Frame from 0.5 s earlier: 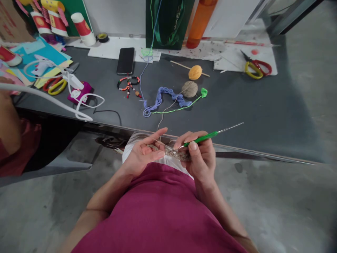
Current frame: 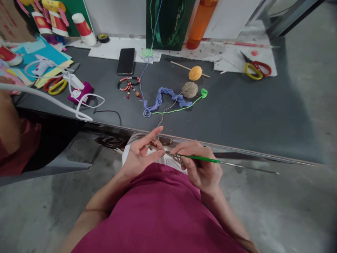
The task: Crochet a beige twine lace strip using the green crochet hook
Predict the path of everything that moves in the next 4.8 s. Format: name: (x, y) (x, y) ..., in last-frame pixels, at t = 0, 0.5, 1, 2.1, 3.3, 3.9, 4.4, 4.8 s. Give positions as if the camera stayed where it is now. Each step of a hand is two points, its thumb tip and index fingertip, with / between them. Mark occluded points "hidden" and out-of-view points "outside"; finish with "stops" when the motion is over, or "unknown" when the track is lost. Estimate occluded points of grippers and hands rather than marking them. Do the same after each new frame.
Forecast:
green crochet hook: (203, 160) (193, 163) (195, 137) (201, 146) (188, 148) (198, 142) (184, 141) (169, 116)
beige twine lace strip: (176, 157) (164, 150) (173, 155) (171, 152) (169, 152) (171, 160) (169, 151) (164, 130)
left hand: (167, 152)/(163, 128) (164, 149)/(166, 130) (166, 153)/(168, 131) (166, 149)/(166, 127) (168, 147)/(163, 124) (166, 154)/(172, 134) (166, 142)/(165, 123) (152, 122)/(149, 106)
right hand: (181, 157)/(175, 154) (174, 157)/(172, 150) (183, 139)/(181, 142) (185, 144)/(185, 144) (174, 147)/(174, 146) (187, 142)/(185, 144) (171, 140)/(171, 140) (171, 128)/(173, 136)

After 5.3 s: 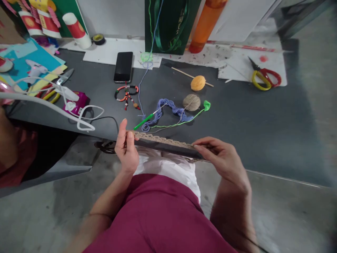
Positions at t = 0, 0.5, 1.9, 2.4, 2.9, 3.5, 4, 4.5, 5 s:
green crochet hook: (145, 121) (139, 112) (142, 112) (144, 114) (150, 114) (176, 124) (187, 122) (177, 157) (174, 145)
beige twine lace strip: (164, 141) (178, 126) (195, 130) (195, 130) (198, 129) (200, 122) (208, 122) (194, 133) (160, 147)
left hand: (131, 132)/(126, 119) (128, 124)/(124, 114) (133, 121)/(133, 114) (133, 123)/(135, 116) (137, 123)/(138, 118) (156, 125)/(159, 114) (166, 130)/(162, 106) (160, 142)/(155, 114) (152, 147)/(152, 122)
right hand: (191, 145)/(191, 145) (221, 128)/(220, 132) (219, 166)/(208, 162) unknown

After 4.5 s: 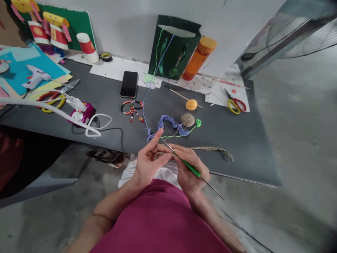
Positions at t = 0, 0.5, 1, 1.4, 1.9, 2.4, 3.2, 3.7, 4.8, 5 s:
green crochet hook: (190, 167) (188, 158) (203, 154) (204, 143) (207, 128) (205, 123) (204, 122) (204, 123) (201, 146) (196, 146)
beige twine lace strip: (201, 148) (173, 159) (183, 162) (186, 155) (190, 143) (188, 138) (189, 135) (188, 135) (218, 135) (219, 134)
left hand: (173, 154)/(165, 130) (167, 159)/(162, 136) (177, 159)/(171, 135) (179, 148)/(174, 129) (178, 139)/(174, 121) (177, 137)/(172, 120) (177, 133)/(172, 120) (176, 134)/(172, 122) (169, 134)/(168, 117) (170, 135)/(177, 118)
right hand: (174, 155)/(173, 154) (176, 156)/(176, 155) (192, 153)/(188, 153) (194, 141)/(191, 143) (200, 127)/(196, 134) (199, 123)/(195, 130) (195, 122)/(191, 128) (194, 123)/(190, 130) (184, 139)/(178, 137) (183, 140)/(175, 136)

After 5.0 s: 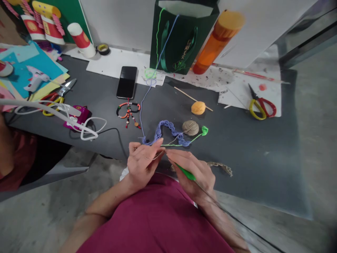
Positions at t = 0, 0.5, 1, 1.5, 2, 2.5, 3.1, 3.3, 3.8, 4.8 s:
green crochet hook: (186, 173) (184, 175) (199, 147) (189, 149) (189, 146) (183, 163) (198, 150) (196, 147) (178, 171) (196, 156)
beige twine lace strip: (216, 165) (165, 157) (174, 158) (170, 155) (171, 156) (167, 158) (170, 160) (169, 161) (164, 157) (168, 161)
left hand: (160, 152)/(166, 139) (167, 154)/(160, 127) (163, 152)/(163, 130) (166, 153)/(160, 128) (167, 155)/(161, 129) (167, 152)/(161, 129) (165, 155)/(165, 132) (165, 157)/(167, 137) (165, 150)/(159, 129) (165, 154)/(165, 131)
right hand: (174, 161)/(162, 158) (170, 161)/(165, 156) (184, 147)/(180, 148) (174, 149)/(173, 150) (176, 145)/(173, 148) (168, 155)/(165, 153) (184, 151)/(181, 149) (185, 148)/(180, 149) (164, 158)/(162, 156) (178, 154)/(177, 152)

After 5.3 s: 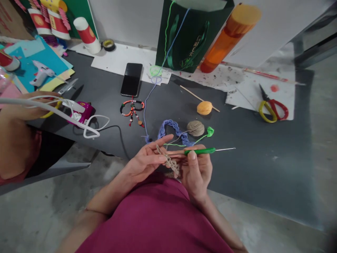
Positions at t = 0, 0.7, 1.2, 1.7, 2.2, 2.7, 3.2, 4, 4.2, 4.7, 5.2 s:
green crochet hook: (201, 151) (199, 164) (206, 157) (194, 149) (188, 152) (189, 150) (182, 151) (173, 145) (173, 145) (170, 146) (172, 148)
beige twine lace strip: (173, 166) (171, 161) (172, 169) (174, 155) (171, 157) (171, 158) (168, 158) (168, 152) (165, 152) (163, 151) (165, 153)
left hand: (169, 158)/(172, 138) (170, 157)/(171, 132) (168, 163)/(175, 140) (173, 156)/(169, 132) (168, 150)/(165, 129) (167, 147)/(162, 129) (163, 147)/(163, 128) (156, 139)/(153, 124) (157, 140)/(154, 125) (155, 138)/(154, 125) (162, 138)/(161, 126)
right hand: (189, 153)/(185, 152) (181, 160)/(180, 158) (191, 156)/(186, 155) (181, 147)/(178, 148) (173, 149)/(171, 149) (173, 148)/(171, 147) (167, 150)/(167, 145) (171, 150)/(171, 143) (168, 151)/(169, 143) (165, 149)/(166, 152) (169, 150)/(167, 153)

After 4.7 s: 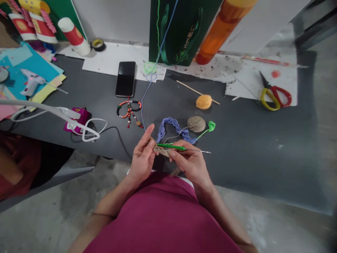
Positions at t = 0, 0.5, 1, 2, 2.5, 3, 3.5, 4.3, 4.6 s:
green crochet hook: (172, 146) (173, 148) (179, 151) (173, 136) (190, 135) (196, 135) (196, 149) (210, 135) (204, 128)
beige twine lace strip: (164, 152) (167, 154) (173, 157) (200, 138) (229, 130) (229, 131) (228, 131) (226, 137) (227, 134)
left hand: (155, 139)/(152, 126) (162, 138)/(160, 125) (162, 140)/(158, 126) (152, 128)/(148, 114) (168, 130)/(164, 115) (179, 138)/(168, 113) (179, 137)/(168, 116) (178, 142)/(176, 122) (179, 144)/(181, 126)
right hand: (167, 150)/(168, 153) (171, 151)/(169, 153) (176, 155)/(176, 156) (219, 129)/(220, 127) (180, 135)/(176, 134) (183, 134)/(180, 134) (179, 143)/(181, 142) (196, 135)/(194, 134) (194, 131)/(187, 134)

